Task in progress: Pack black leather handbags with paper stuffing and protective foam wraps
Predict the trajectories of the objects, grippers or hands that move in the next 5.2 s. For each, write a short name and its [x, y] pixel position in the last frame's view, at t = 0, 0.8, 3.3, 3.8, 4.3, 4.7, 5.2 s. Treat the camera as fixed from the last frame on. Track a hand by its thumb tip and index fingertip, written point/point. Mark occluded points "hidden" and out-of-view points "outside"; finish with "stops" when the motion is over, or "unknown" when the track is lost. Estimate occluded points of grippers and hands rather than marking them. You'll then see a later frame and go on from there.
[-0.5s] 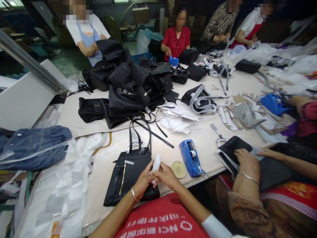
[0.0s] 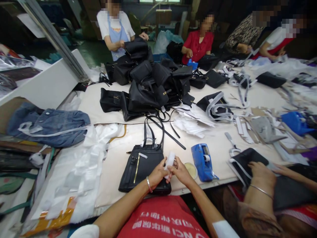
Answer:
white foam wrap sheet: hidden hidden [195, 131] [148, 158] [142, 161] [141, 155] [128, 163]
right hand: [170, 166]/[170, 158] [166, 165]/[165, 167] [201, 133]/[201, 132] [154, 156]/[155, 152] [150, 157]/[150, 153] [147, 150]/[148, 148] [128, 158]/[126, 155]

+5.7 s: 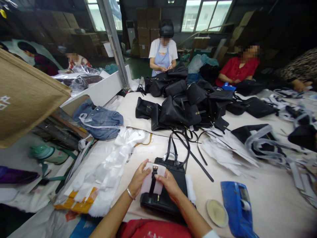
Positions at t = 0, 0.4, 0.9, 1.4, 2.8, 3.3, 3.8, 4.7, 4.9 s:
white foam wrap sheet: [153, 178] [154, 180] [153, 182] [155, 176] hidden hidden [166, 181] [166, 185] [169, 187]
left hand: [152, 168]/[152, 160] [154, 172]/[158, 167] [155, 174]/[159, 170] [159, 174]/[160, 172] [142, 130]/[143, 127] unknown
right hand: [157, 175]/[155, 168] [160, 173]/[159, 164] [161, 170]/[158, 169] [167, 169]/[165, 163] unknown

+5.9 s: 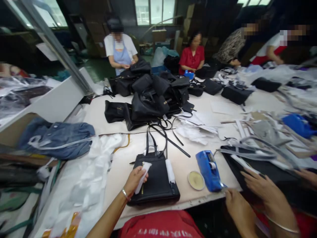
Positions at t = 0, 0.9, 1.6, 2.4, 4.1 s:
white foam wrap sheet: [142, 177] [137, 175] [136, 177] [133, 177] [137, 176]
piece of clear tape: [224, 187] [143, 164] hidden hidden hidden
left hand: [146, 170]/[147, 173] [139, 168]/[141, 169] [140, 167]/[141, 166] [131, 174]/[138, 176] [143, 176]/[143, 177]
right hand: [219, 180]/[216, 179] [144, 165]/[146, 159] [139, 164]/[138, 161] [136, 179]/[137, 173] [221, 180]/[219, 180]

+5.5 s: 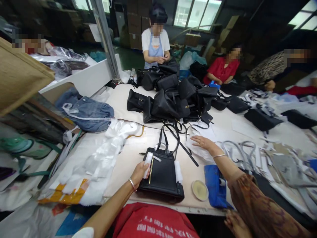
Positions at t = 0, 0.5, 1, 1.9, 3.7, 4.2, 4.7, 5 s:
black leather handbag with long straps: [161, 174] [161, 174] [161, 174] [161, 174] [160, 158] [173, 144] [164, 160] [164, 175]
white foam wrap sheet: [148, 165] [149, 167] [149, 167] [144, 168] [149, 157] [150, 159] [151, 161] [152, 158]
left hand: [151, 164]/[150, 167] [150, 167]/[149, 163] [148, 167]/[148, 162] [147, 159]/[148, 164] unknown
right hand: [196, 134]/[195, 134] [174, 181]/[171, 180] [152, 166]/[149, 165] [149, 162]/[146, 156] [162, 126]/[161, 128] [187, 110]/[185, 112] [155, 116]/[156, 111] [141, 150]/[143, 146]

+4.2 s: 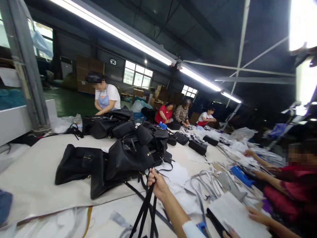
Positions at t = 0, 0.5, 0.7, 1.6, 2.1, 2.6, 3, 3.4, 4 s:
black leather handbag with long straps: [146, 233] outside outside outside outside outside outside outside outside
right hand: [153, 169]/[151, 171] [111, 213]/[113, 197] outside unknown

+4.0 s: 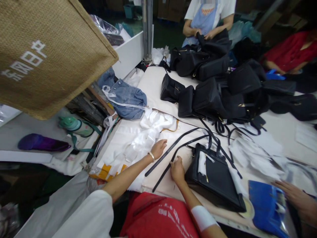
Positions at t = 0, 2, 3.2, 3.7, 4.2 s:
left hand: [165, 145]/[167, 143] [140, 162]/[139, 162] [141, 159]/[139, 160] [141, 159]/[140, 161] [141, 155]/[141, 153]
right hand: [173, 163]/[177, 157] [242, 204]/[234, 200] [229, 199]/[221, 199] [243, 213]/[246, 205] unknown

